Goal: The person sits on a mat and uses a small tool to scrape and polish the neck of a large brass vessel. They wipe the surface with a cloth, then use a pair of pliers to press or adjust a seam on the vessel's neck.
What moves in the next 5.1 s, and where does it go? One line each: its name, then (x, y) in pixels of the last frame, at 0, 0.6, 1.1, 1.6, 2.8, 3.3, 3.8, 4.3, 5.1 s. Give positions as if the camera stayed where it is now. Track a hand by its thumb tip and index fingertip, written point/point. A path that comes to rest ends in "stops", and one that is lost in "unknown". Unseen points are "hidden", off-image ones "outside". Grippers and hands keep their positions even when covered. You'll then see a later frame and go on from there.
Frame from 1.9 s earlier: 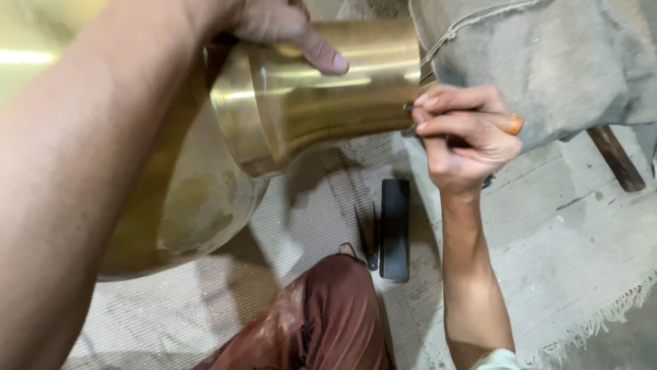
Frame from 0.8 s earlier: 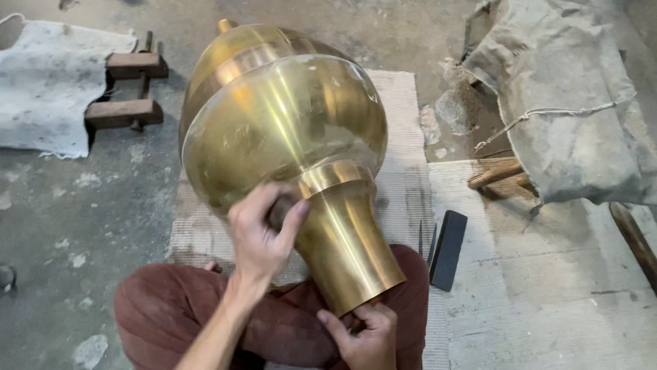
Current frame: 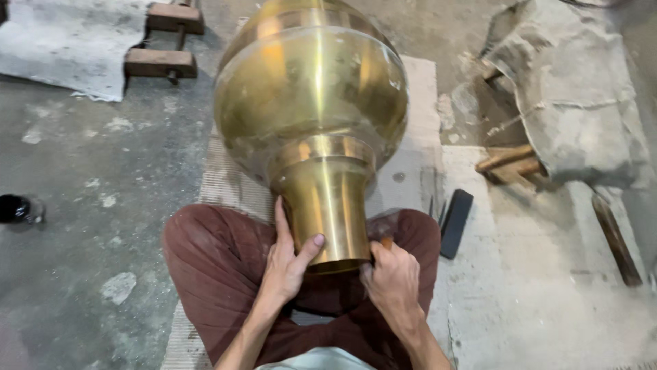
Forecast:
large brass vessel: (313, 113) (319, 148) (343, 152) (351, 154) (336, 172) (332, 167) (352, 178) (341, 178) (341, 176)
small scraper with orange handle: (384, 248) (363, 305) (378, 288) (375, 289) (450, 305) (442, 343) (370, 340) (324, 321) (322, 309)
left hand: (324, 230)/(279, 190) (300, 289)/(266, 231) (327, 273)/(293, 215) (333, 276)/(298, 216) (301, 319)/(276, 253) (327, 355)/(326, 318) (374, 330)/(376, 320) (336, 310)/(336, 306) (333, 302)/(331, 297)
right hand: (366, 258)/(371, 254) (341, 315)/(350, 313) (354, 296)/(361, 289) (352, 305)/(361, 300) (420, 297)/(428, 280) (469, 316)/(452, 307) (513, 290)/(538, 306) (409, 267)/(430, 253) (371, 287)/(391, 259)

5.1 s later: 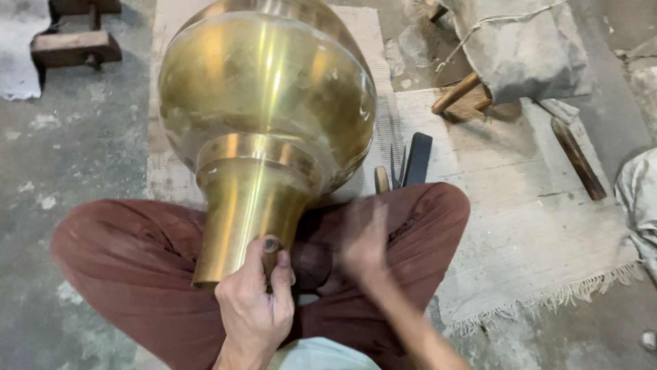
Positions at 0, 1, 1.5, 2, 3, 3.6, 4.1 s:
large brass vessel: (265, 118) (262, 120) (267, 117) (278, 125) (261, 119) (278, 118) (267, 121)
small scraper with orange handle: (270, 257) (261, 248) (231, 256) (226, 221) (242, 274) (77, 128) (83, 106)
left hand: (280, 249)/(278, 244) (275, 240)/(272, 238) (254, 249)/(264, 241) (259, 225)/(230, 214) (276, 248)/(247, 241) (80, 121)/(87, 106) (87, 101)/(98, 83)
right hand: (336, 239)/(353, 209) (315, 274)/(325, 227) (287, 280)/(284, 255) (336, 219)/(353, 189) (348, 111)/(355, 70) (323, 175)/(361, 130) (330, 197)/(362, 152)

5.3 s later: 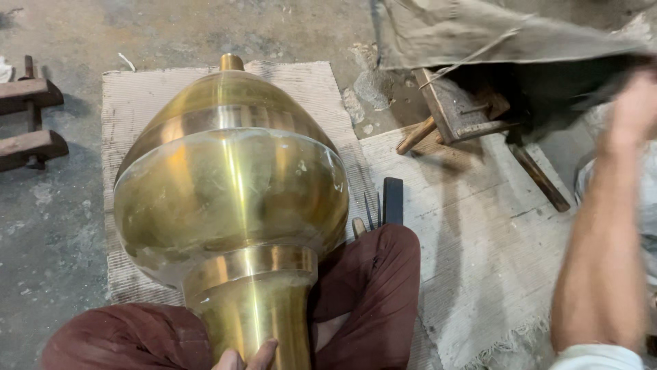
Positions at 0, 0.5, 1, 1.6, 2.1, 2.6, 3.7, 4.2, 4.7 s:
large brass vessel: (234, 206) (231, 205) (234, 207) (235, 201) (222, 204) (215, 205) (213, 204) (238, 205) (252, 207)
small scraper with orange handle: hidden hidden outside outside outside outside outside (168, 227) (161, 216)
grey cloth: (518, 51) hidden hidden (196, 308) (249, 239) (195, 276) (206, 245) (309, 178) (244, 219)
left hand: (260, 346)/(272, 331) (236, 357)/(259, 327) outside/(254, 330) outside/(260, 347) outside (233, 367)/outside outside (167, 184)/(168, 166) (160, 184)/(129, 138)

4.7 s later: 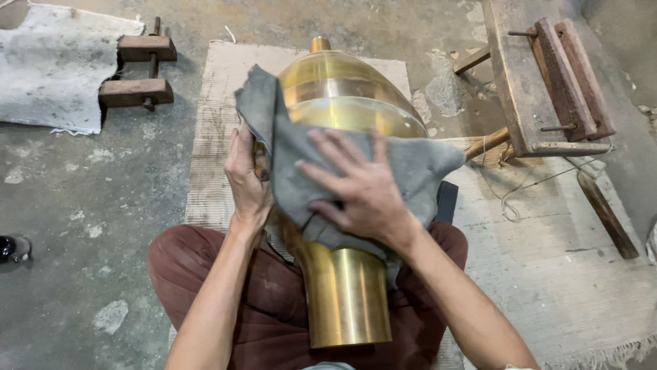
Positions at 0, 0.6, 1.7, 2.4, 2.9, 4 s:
large brass vessel: (334, 175) (334, 172) (327, 168) (325, 166) (327, 169) (300, 158)
small scraper with orange handle: (260, 164) (255, 185) (256, 253) (263, 274) (290, 318) hidden
grey cloth: (344, 175) (392, 271) (376, 286) (324, 228) (375, 269) (359, 258)
left hand: (266, 136)/(252, 92) (248, 164)/(258, 118) (269, 251)/(268, 229) (280, 259)/(275, 247) (317, 312)/(305, 272) (273, 310)/(272, 298)
right hand: (309, 202)/(305, 155) (367, 229)/(344, 219) (352, 259)/(339, 245) (358, 227)/(347, 193) (341, 250)/(321, 232) (346, 196)/(339, 188)

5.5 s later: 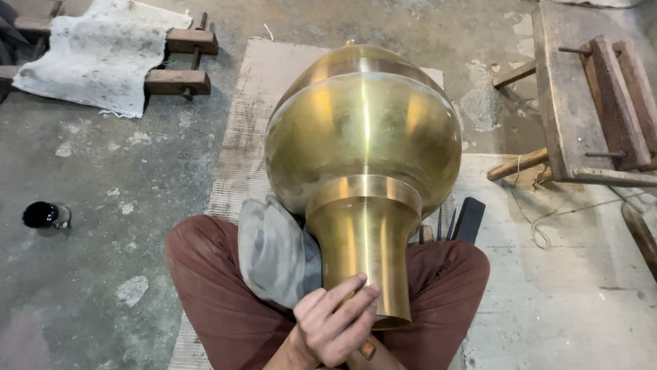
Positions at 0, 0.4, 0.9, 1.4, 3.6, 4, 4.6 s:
large brass vessel: (362, 159) (351, 165) (357, 161) (338, 166) hidden (318, 175) (347, 163)
small scraper with orange handle: (359, 344) (338, 344) (357, 349) (341, 345) hidden hidden (318, 323)
grey cloth: (277, 255) (483, 270) (371, 234) (383, 177) (596, 115) stops
left hand: (370, 308)/(369, 303) (354, 305)/(347, 306) (364, 311)/(357, 315) (353, 301)/(340, 313) unknown
right hand: (330, 292)/(328, 269) (467, 248)/(485, 208) (284, 229)/(275, 213) (340, 125)/(327, 93) (625, 69)/outside (593, 78)/(656, 48) (382, 230)/(419, 185)

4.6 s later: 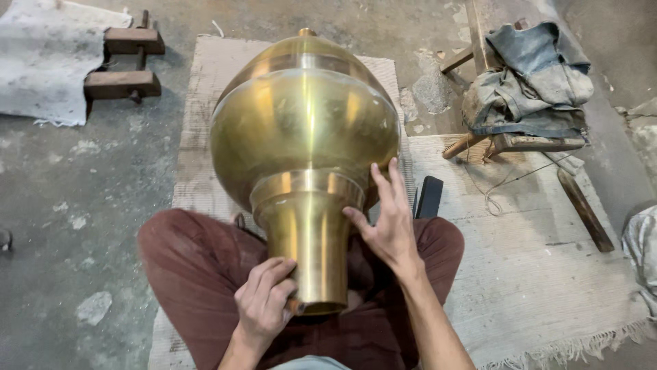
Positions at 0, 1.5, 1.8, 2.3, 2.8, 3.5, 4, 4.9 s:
small scraper with orange handle: (292, 305) (316, 286) (380, 233) (368, 209) (360, 213) (358, 214) stops
left hand: (305, 289)/(289, 278) (324, 295)/(310, 234) (314, 290)/(291, 253) (304, 313)/(278, 289) (313, 316)/(286, 292) (316, 320)/(288, 294) (316, 321)/(286, 296) (296, 293)/(282, 289)
right hand: (345, 211)/(376, 165) (320, 311)/(320, 269) (397, 222)/(384, 219) (347, 212)/(359, 191) (336, 214)/(348, 194) (334, 214)/(343, 198) (332, 213)/(338, 205) (326, 214)/(329, 209)

